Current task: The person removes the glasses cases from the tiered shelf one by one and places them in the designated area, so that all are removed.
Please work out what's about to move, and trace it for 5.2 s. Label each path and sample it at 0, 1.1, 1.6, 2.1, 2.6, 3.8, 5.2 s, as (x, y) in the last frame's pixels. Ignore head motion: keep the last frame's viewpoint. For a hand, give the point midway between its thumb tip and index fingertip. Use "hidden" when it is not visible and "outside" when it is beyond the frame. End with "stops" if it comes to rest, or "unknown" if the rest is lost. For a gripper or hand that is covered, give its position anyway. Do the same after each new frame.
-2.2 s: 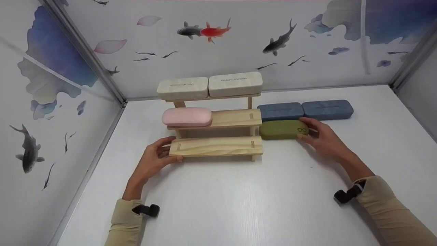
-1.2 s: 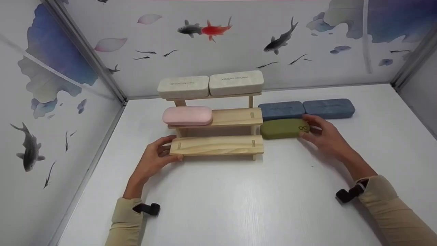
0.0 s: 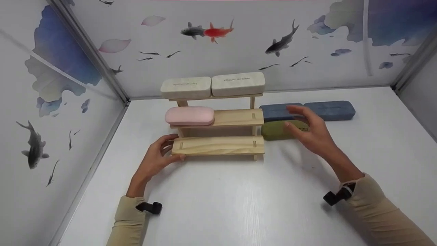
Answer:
right hand: (288, 117) (250, 118) (237, 120) (224, 121) (214, 119) (207, 115) (216, 119)

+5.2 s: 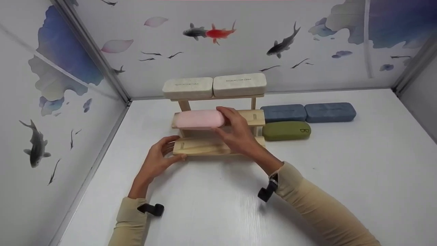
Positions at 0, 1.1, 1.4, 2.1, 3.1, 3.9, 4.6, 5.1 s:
pink glasses case: (199, 120) (218, 121) (225, 121) (247, 114) (267, 110) (279, 108) (297, 110) (305, 109)
right hand: (217, 119) (236, 122) (243, 122) (267, 116) (287, 112) (300, 110) (318, 112) (326, 111)

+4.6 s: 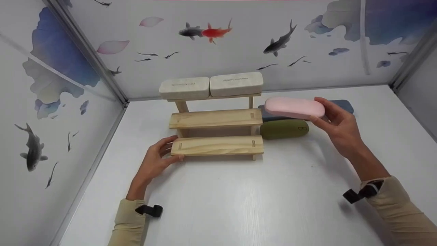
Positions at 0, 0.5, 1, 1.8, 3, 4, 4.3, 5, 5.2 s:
pink glasses case: (294, 108) (302, 107) (310, 107) (323, 111) (335, 119) (339, 127) stops
right hand: (316, 110) (323, 109) (330, 109) (342, 113) (354, 118) (357, 124) stops

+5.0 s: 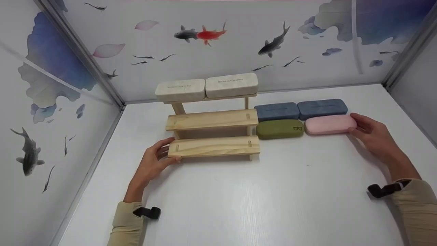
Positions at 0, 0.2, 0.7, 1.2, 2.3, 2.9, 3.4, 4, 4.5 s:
right hand: (350, 121) (351, 121) (351, 118) (358, 111) (329, 110) (300, 108) (280, 101) (265, 94) (258, 89)

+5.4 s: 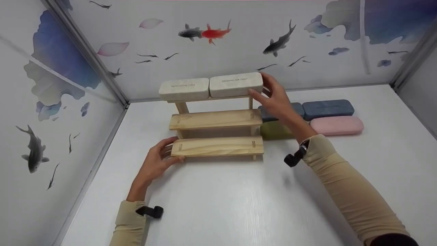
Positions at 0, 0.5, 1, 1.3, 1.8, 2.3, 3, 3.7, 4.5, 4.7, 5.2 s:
white glasses case: (236, 85) (237, 85) (240, 86) (241, 87) (246, 89) (256, 93) (265, 100) (281, 103) (291, 118) (293, 120) (295, 127)
right hand: (257, 84) (258, 85) (261, 85) (263, 88) (268, 92) (278, 96) (288, 103) (305, 107) (315, 119) (317, 121) (318, 127)

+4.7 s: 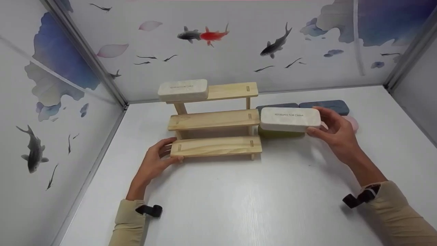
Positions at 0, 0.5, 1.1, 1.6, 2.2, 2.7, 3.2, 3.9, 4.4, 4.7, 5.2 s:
white glasses case: (290, 120) (292, 127) (292, 137) (289, 142) (289, 146) stops
right hand: (313, 120) (314, 127) (313, 135) (310, 138) (307, 145) (306, 147) (306, 147) (310, 137) (302, 130) (294, 129) (274, 127)

